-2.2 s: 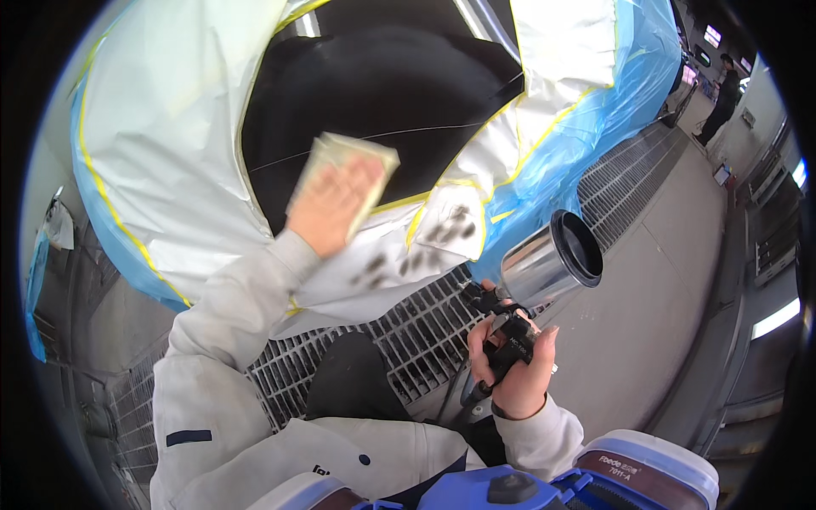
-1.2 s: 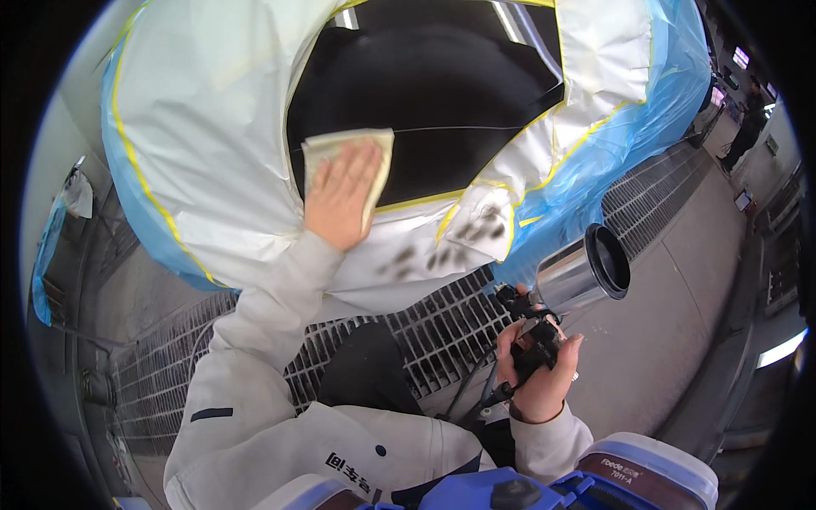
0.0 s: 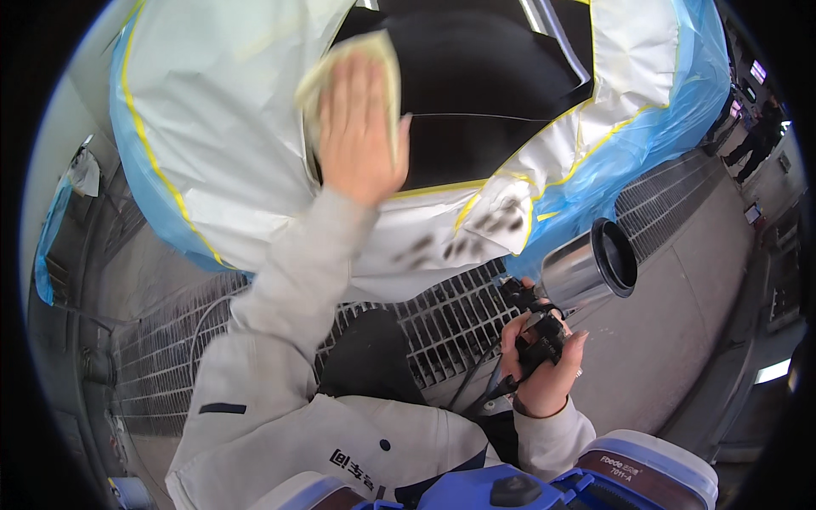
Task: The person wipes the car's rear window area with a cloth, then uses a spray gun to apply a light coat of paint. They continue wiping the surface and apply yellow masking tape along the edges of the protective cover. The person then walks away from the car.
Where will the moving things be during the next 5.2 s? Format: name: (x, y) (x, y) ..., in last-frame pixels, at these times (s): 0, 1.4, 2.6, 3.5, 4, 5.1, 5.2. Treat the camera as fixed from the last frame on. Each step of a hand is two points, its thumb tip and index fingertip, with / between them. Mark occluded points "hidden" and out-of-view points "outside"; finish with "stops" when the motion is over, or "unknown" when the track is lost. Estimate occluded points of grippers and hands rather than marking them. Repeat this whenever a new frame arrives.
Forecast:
pale yellow cloth: (351, 87) (457, 155) (444, 46) (381, 92) (343, 79) (475, 135) (393, 50)
spray gun with metal cup: (548, 305) (553, 306) (583, 309) (574, 313) (575, 317) (569, 317) (572, 324)
dark gray air hose: (473, 407) (501, 402) (519, 401) (511, 392) (511, 394) stops
left hand: (405, 118)/(378, 59) (451, 181)/(479, 145) (448, 78)/(465, 28) (403, 135)/(419, 84) (390, 118)/(382, 63) (461, 163)/(496, 137) (405, 82)/(426, 31)
right hand: (596, 331)/(515, 315) (595, 330)/(513, 335) (619, 331)/(542, 331) (610, 334)/(538, 333) (611, 342)/(538, 333) stops

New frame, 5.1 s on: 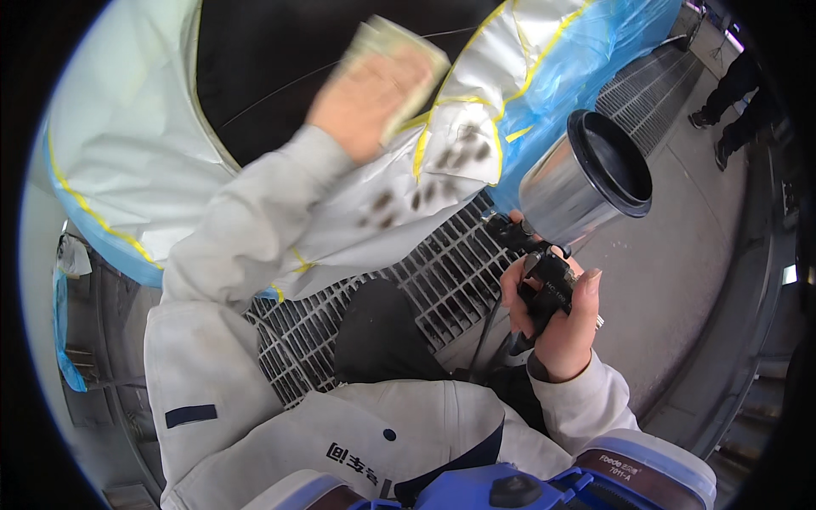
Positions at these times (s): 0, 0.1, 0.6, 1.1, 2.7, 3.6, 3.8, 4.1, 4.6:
pale yellow cloth: (396, 70) (270, 23) (321, 168) (362, 152) (371, 146) (415, 68) (359, 35) (345, 111) (374, 192)
spray gun with metal cup: (552, 245) (557, 253) (556, 249) (544, 243) (545, 244) (548, 241) (552, 239) (566, 243) (578, 265)
dark gray air hose: (495, 363) (495, 358) (488, 357) (487, 356) (491, 369) (509, 371) (511, 367) (511, 366) (514, 375)
left hand: (391, 105)/(421, 65) (297, 47)/outside (319, 199)/(334, 153) (357, 182)/(374, 142) (361, 176)/(389, 132) (385, 105)/(423, 62) (325, 63)/(340, 10) (324, 132)/(359, 80) (349, 227)/(376, 173)
right hand: (606, 266)/(513, 269) (610, 274)/(515, 274) (609, 271)/(522, 288) (598, 266)/(506, 273) (600, 265)/(507, 271) (598, 264)/(505, 266) (601, 261)/(509, 265) (616, 268)/(523, 276) (629, 288)/(537, 286)

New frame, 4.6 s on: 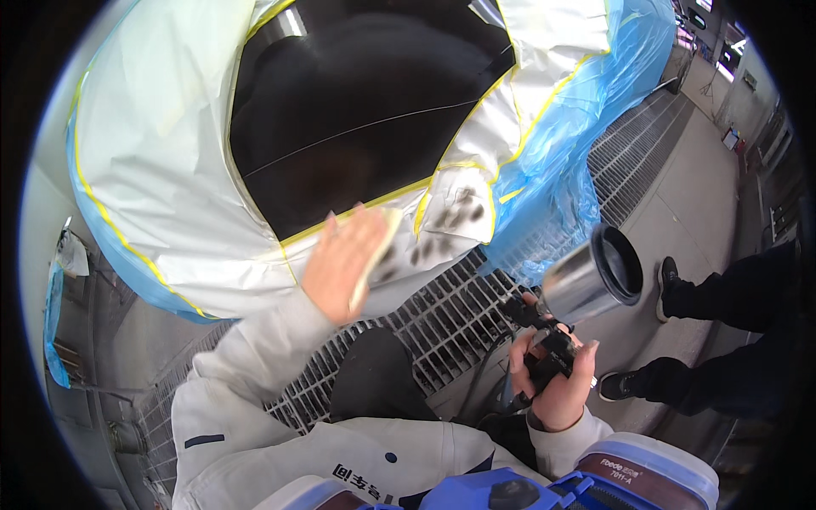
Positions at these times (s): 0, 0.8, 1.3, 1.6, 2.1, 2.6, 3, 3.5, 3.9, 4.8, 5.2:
pale yellow cloth: (377, 247) (459, 351) (455, 328) (431, 317) (424, 316) (468, 365) (484, 368) (466, 355) stops
spray gun with metal cup: (557, 319) (517, 221) (468, 194) (402, 171) (393, 167) (395, 142) (411, 157) (343, 167) (349, 170) (372, 174) (393, 172)
dark gray air hose: (498, 414) hidden hidden (425, 334) (423, 328) (499, 340) (523, 345) (499, 321) (498, 326) (502, 332) (502, 332)
left hand: (352, 278)/(381, 231) (491, 347)/(502, 334) (478, 322)/(486, 309) (452, 303)/(463, 292) (447, 304)/(456, 295) (494, 363)/(500, 332) (496, 364)/(495, 352) (483, 344)/(476, 333) stops
right hand: (602, 337)/(521, 338) (594, 231)/(493, 211) (510, 207)/(445, 172) (468, 186)/(407, 216) (437, 188)/(396, 172) (450, 155)/(385, 143) (469, 143)/(410, 184) (343, 173)/(362, 174) (353, 177)/(369, 175) (417, 166)/(399, 218) (456, 184)/(409, 211)

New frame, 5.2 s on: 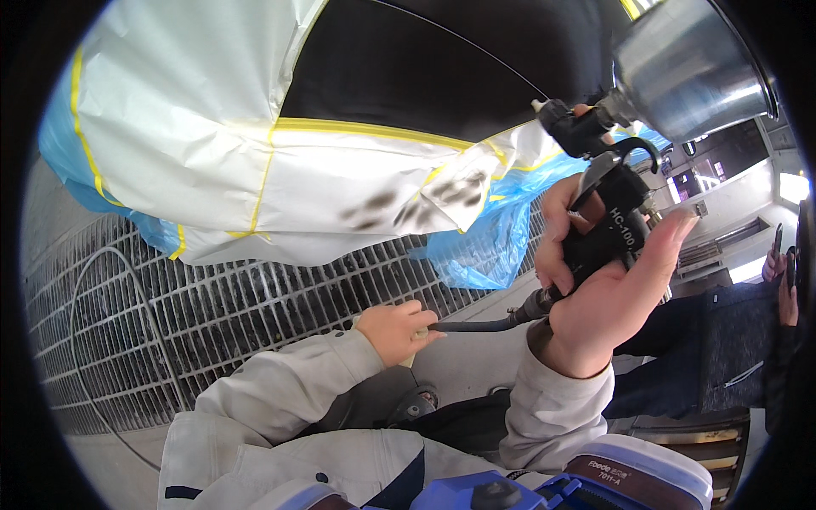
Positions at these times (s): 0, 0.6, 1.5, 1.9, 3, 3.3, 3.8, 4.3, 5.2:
pale yellow cloth: (416, 343) (416, 351) (411, 344) (412, 358) (413, 359) (394, 349) (398, 350) (399, 349) (388, 346)
spray gun with metal cup: (612, 144) (607, 170) (655, 194) (633, 192) (668, 188) (670, 166) (678, 164) (687, 181) (651, 218)
dark gray air hose: (460, 328) (459, 340) (457, 329) (459, 343) (461, 356) (460, 337) (465, 335) (464, 336) (453, 343)
left hand: (439, 339)/(428, 326) (435, 348)/(427, 336) (435, 341)/(426, 327) (438, 349)/(427, 337) (432, 359)/(422, 349) (417, 344)/(403, 334) (423, 347)/(403, 338) (424, 345)/(404, 337) (412, 342)/(393, 334)
right hand: (696, 212)/(582, 183) (684, 223)/(576, 209) (704, 273)/(606, 230) (694, 259)/(592, 216) (722, 250)/(627, 240) (731, 228)/(634, 204) (743, 234)/(643, 197) (739, 243)/(650, 215) (713, 266)/(630, 214)

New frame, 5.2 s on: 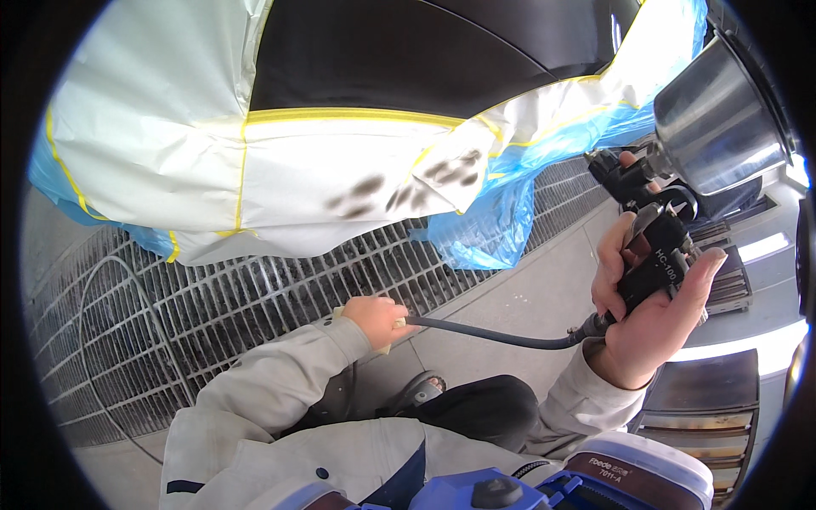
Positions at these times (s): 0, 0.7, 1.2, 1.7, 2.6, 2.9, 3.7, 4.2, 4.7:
pale yellow cloth: (390, 334) (389, 323) (382, 320) (380, 325) (373, 320) (372, 324) (368, 317) (369, 320) (371, 324)
spray gun with metal cup: (659, 194) (693, 197) (693, 184) (663, 198) (681, 204) (649, 212) (673, 202) (670, 205) (657, 202)
dark gray air hose: (456, 328) (454, 315) (447, 311) (442, 326) (436, 312) (430, 327) (432, 312) (431, 317) (431, 324)
left hand: (414, 329)/(395, 321) (412, 323)/(390, 316) (405, 321)/(387, 312) (403, 327)/(385, 318) (396, 318)/(379, 309) (394, 325)/(379, 316) (392, 315)/(373, 309) (392, 317)/(373, 312) (393, 324)/(377, 315)
right hand: (728, 251)/(635, 190) (734, 255)/(658, 208) (733, 242)/(666, 170) (713, 238)/(635, 183) (713, 244)/(641, 235) (698, 241)/(620, 230) (702, 238)/(637, 212) (706, 245)/(638, 209) (703, 239)/(633, 187)

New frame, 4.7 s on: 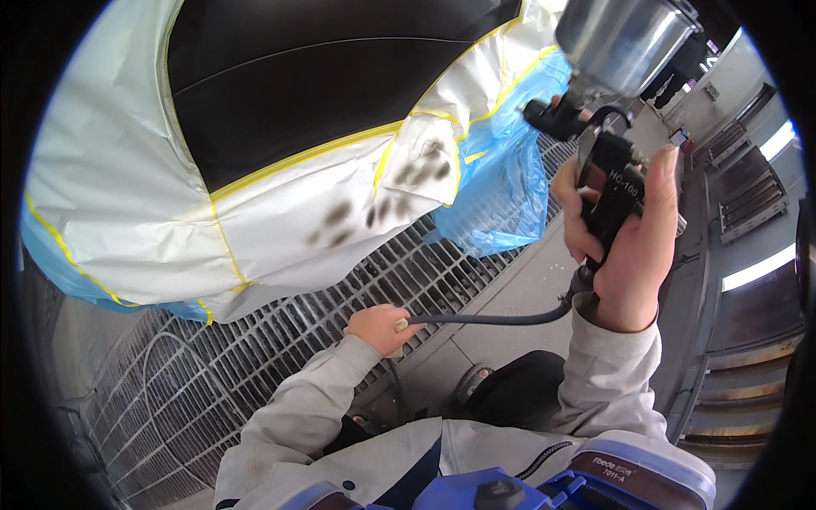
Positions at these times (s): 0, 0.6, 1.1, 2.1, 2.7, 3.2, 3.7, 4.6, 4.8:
pale yellow cloth: (399, 333) (392, 326) (394, 325) (394, 327) (392, 331) (359, 321) (417, 342) (392, 321) (396, 322)
spray gun with metal cup: (602, 122) (614, 104) (583, 119) (574, 121) (582, 154) (566, 210) (515, 244) (534, 269) (538, 270)
dark gray air hose: (456, 319) (450, 307) (449, 312) (449, 313) (446, 322) (400, 332) (449, 345) (438, 336) (442, 330)
left hand: (419, 328)/(404, 323) (414, 322)/(396, 321) (414, 322)/(398, 320) (415, 324)/(399, 321) (410, 330)/(396, 327) (354, 326)/(361, 317) (446, 329)/(452, 316) (361, 309)/(374, 295) (369, 311)/(389, 299)
right hand: (674, 143)/(572, 118) (683, 145)/(573, 108) (669, 141)/(539, 119) (688, 151)/(533, 106) (680, 178)/(535, 140) (643, 236)/(532, 202) (585, 268)/(472, 224) (575, 298)/(500, 236) (575, 303)/(505, 237)

